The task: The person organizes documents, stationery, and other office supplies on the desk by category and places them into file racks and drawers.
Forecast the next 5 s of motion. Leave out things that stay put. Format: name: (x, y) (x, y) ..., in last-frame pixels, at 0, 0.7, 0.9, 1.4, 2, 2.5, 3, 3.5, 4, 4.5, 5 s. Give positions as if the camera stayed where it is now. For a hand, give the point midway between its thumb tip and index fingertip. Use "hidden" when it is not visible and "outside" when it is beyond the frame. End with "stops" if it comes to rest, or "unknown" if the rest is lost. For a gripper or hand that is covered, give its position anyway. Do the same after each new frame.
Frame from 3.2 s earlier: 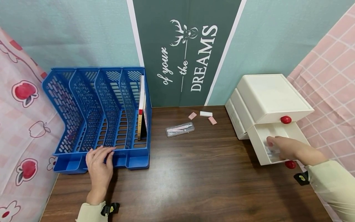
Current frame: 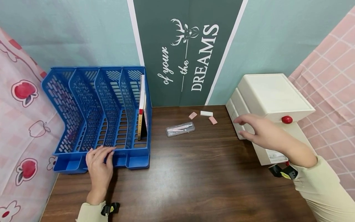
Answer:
clear case with pink compass: (181, 129) (181, 129) (181, 129) (181, 129) (178, 130) (179, 132) (180, 132) (179, 133) (183, 133) (194, 136) (211, 136)
right hand: (242, 128) (212, 126) (204, 127) (188, 129) (180, 131) (182, 134) (184, 133) (184, 132) (189, 133) (201, 134) (220, 135)

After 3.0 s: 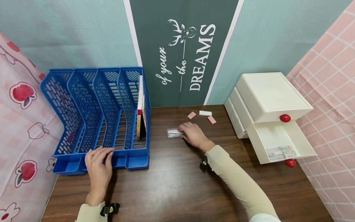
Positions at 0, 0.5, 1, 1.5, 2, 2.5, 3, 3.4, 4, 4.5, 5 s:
clear case with pink compass: (179, 132) (178, 133) (182, 133) (192, 135) (210, 135) (234, 134) (252, 136) (266, 138) (276, 142) (283, 146) (282, 148)
right hand: (183, 133) (183, 132) (188, 133) (199, 134) (218, 134) (243, 135) (261, 136) (273, 139) (285, 144) (291, 148) (291, 150)

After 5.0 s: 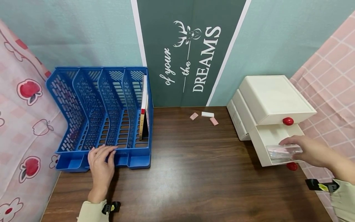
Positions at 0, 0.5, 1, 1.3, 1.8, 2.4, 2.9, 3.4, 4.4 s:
right hand: (293, 154) (289, 156) (287, 156) (286, 156) (281, 157) (280, 155) (288, 146) (304, 140) (316, 161)

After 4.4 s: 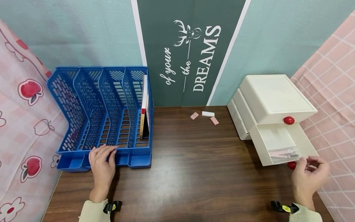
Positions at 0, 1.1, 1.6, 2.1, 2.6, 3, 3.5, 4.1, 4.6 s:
white drawer with red knob: (281, 144) (283, 144) (284, 144) (285, 144) (281, 139) (278, 135) (275, 131) (270, 129) (270, 129)
right hand: (317, 160) (304, 165) (306, 163) (306, 160) (299, 152) (292, 143) (286, 133) (283, 128) (283, 127)

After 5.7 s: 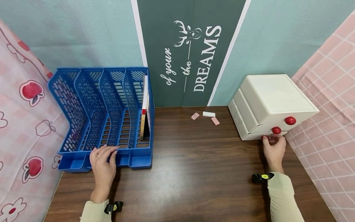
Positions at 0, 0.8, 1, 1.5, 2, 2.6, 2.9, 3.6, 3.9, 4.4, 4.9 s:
white drawer with red knob: (265, 136) (266, 135) (265, 135) (265, 135) (267, 137) (268, 141) (269, 144) (272, 148) (273, 149) stops
right hand: (276, 137) (273, 137) (274, 137) (273, 138) (276, 140) (280, 148) (283, 153) (291, 162) (293, 165) (297, 168) (296, 169)

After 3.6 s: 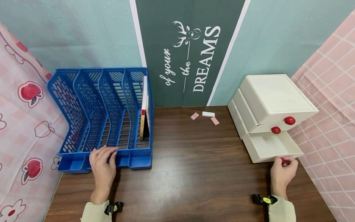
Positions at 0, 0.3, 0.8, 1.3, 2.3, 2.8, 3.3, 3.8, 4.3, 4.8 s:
right hand: (290, 161) (292, 164) (296, 168) (295, 168) (293, 169) (294, 170) (304, 166) (286, 143) (261, 127) (240, 118)

